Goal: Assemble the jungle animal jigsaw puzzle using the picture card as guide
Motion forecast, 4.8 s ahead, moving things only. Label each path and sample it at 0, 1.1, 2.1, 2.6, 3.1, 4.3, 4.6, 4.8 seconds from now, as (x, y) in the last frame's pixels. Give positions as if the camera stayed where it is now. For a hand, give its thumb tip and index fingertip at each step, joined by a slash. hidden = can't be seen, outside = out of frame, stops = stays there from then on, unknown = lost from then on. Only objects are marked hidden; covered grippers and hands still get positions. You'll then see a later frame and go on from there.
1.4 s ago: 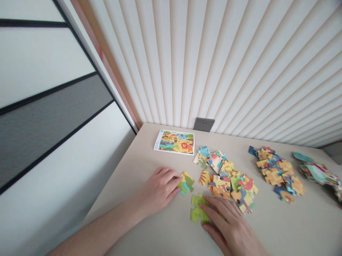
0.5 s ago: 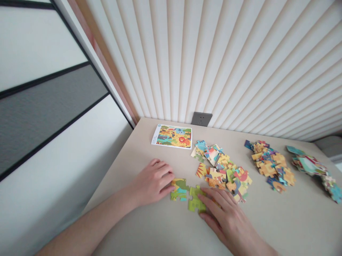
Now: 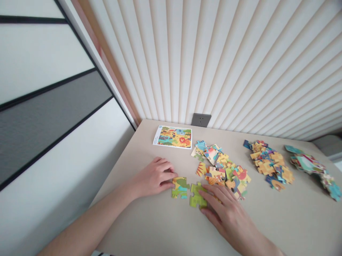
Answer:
green, yellow and turquoise puzzle piece: (181, 188) (179, 200) stops
lime green puzzle piece: (198, 196) (189, 173) (184, 169) stops
left hand: (175, 186)/(178, 178) (167, 165)/(170, 165) (175, 210)/(176, 194) (173, 204)/(180, 188) (173, 188)/(183, 188) (226, 183)/(229, 170) (219, 182)/(222, 171) (216, 179)/(218, 169)
right hand: (207, 207)/(199, 194) (194, 182)/(190, 170) (240, 191)/(232, 193) (265, 193)/(258, 186) (248, 200)/(247, 182) (236, 181)/(228, 167) (240, 176)/(233, 170) (231, 166)/(228, 163)

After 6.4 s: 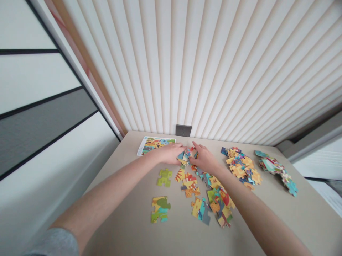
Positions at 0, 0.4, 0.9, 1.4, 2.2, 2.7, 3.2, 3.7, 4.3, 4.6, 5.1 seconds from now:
lime green puzzle piece: (165, 178) (165, 178) (165, 178) (165, 178) (174, 184) (174, 182) (174, 182) (174, 182) (180, 177) (182, 176) (186, 174)
light blue and yellow puzzle piece: (182, 155) (172, 154) (162, 164) (162, 167) (165, 162) stops
cream corner puzzle piece with green and blue patches: hidden hidden (181, 161) (181, 160) (184, 163) (182, 165) (166, 176) (166, 178) (165, 177) (164, 177) (183, 170)
dark green tree puzzle piece: hidden hidden (184, 157) (185, 157) (182, 156) (182, 156) (182, 156) (182, 155) (153, 175) (151, 178) (151, 178)
cream, coral and blue puzzle piece: (193, 152) (195, 146) (198, 146) (200, 147) stops
left hand: (181, 164)/(188, 151) (172, 163)/(176, 146) (166, 170)/(162, 158) (165, 174)/(164, 162) (164, 188)/(172, 175) (162, 180)/(167, 165) (160, 185)/(163, 172) (159, 185)/(164, 176) (139, 163)/(144, 158) (145, 176)/(149, 169) (146, 190)/(150, 173)
right hand: (191, 157)/(193, 142) (193, 151)/(191, 138) (191, 161)/(186, 157) (187, 169)/(182, 166) (186, 169)/(190, 162) (185, 170)/(189, 163) (169, 181)/(173, 171) (183, 160)/(181, 149) (155, 185)/(154, 163) (167, 186)/(165, 178) (187, 176)/(182, 170)

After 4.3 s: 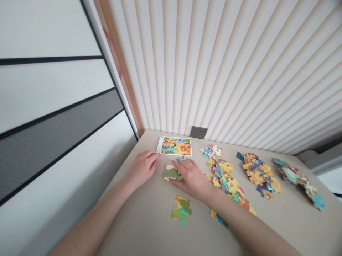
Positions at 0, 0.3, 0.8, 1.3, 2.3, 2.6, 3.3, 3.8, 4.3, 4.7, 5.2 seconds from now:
lime green puzzle piece: (200, 177) (201, 176) (203, 174) (207, 176) (217, 181) stops
cream corner puzzle piece with green and blue patches: (181, 176) (180, 176) (198, 171) (199, 173) (202, 176) stops
dark green tree puzzle piece: (173, 173) (169, 175) (169, 176) (169, 176) (170, 174) (169, 172) (169, 174) (173, 171) (179, 176) stops
left hand: (157, 161)/(162, 156) (163, 173)/(166, 167) (164, 187)/(167, 171) (165, 184)/(168, 170) (165, 182)/(169, 169) (164, 179)/(168, 166) (164, 186)/(168, 171) (167, 180)/(171, 166) (175, 185)/(177, 171) (171, 180)/(177, 170) (171, 178)/(178, 170)
right hand: (174, 183)/(172, 161) (184, 185)/(182, 177) (204, 177)/(198, 171) (190, 177)/(184, 169) (188, 228)/(181, 211) (190, 223)/(184, 209) unknown

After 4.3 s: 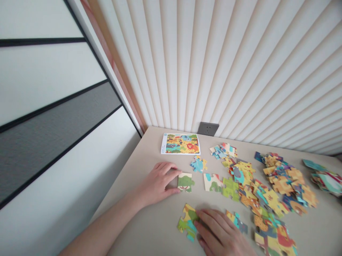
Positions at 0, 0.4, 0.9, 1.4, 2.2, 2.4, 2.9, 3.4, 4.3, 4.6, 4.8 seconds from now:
yellow animal puzzle piece: (275, 203) (275, 203) (275, 203) (275, 203) (275, 203) (275, 203) (275, 203) (275, 203) (265, 203) (289, 221) (296, 227)
left hand: (181, 191)/(183, 175) (177, 185)/(184, 174) (176, 183)/(184, 173) (177, 183)/(184, 174) (179, 183)/(184, 172) (178, 181)/(183, 170) (175, 180)/(181, 169) (174, 180)/(179, 169) (174, 175)/(178, 166) (172, 171)/(176, 164) (172, 175)/(177, 168)
right hand: (203, 234)/(195, 223) (203, 235)/(195, 224) (202, 238)/(193, 225) (203, 237)/(192, 225) outside/(197, 255) outside (294, 247)/(287, 220) (262, 233)/(257, 207) (263, 213)/(263, 188) (287, 228)/(287, 202) (292, 237)/(293, 213)

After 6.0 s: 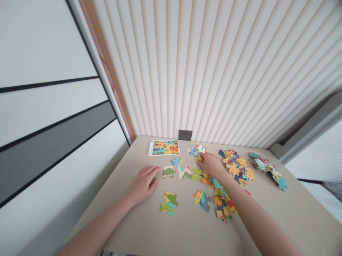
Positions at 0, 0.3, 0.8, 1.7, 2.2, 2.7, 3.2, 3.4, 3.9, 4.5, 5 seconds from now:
turquoise, green and cream puzzle piece: hidden hidden hidden hidden hidden hidden hidden (198, 152) (197, 149) (183, 158) (187, 171)
cream, coral and blue puzzle piece: (201, 149) (201, 149) (201, 149) (201, 149) (201, 149) (200, 150) (208, 147) stops
right hand: (199, 161)/(200, 156) (199, 161)/(198, 153) (186, 173)/(185, 174) (216, 155)/(212, 150) (229, 165)/(224, 161) (200, 155)/(200, 145) (208, 149)/(209, 144) (206, 152)/(206, 147) (200, 156)/(202, 147) (192, 161)/(188, 159) (195, 168)/(192, 170)

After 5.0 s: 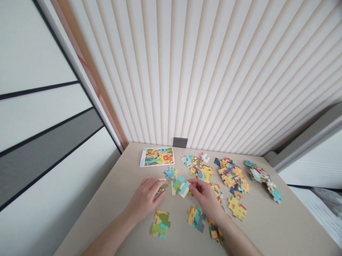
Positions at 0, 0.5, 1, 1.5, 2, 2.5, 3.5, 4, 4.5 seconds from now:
turquoise, green and cream puzzle piece: (181, 186) (189, 183) (188, 184) (191, 181) (197, 177) stops
left hand: (163, 190)/(166, 184) (158, 196)/(160, 179) (158, 194)/(160, 182) (157, 193)/(160, 182) (157, 193)/(160, 181) (157, 192)/(160, 181) (157, 191)/(160, 180) (157, 188)/(161, 184) (152, 183)/(152, 182)
right hand: (189, 184)/(186, 184) (196, 182)/(193, 179) (195, 183)/(192, 180) (199, 180)/(197, 178) (205, 178)/(203, 175) (182, 198)/(177, 190) (180, 202)/(179, 188) (198, 187)/(195, 187) (198, 188)/(195, 187)

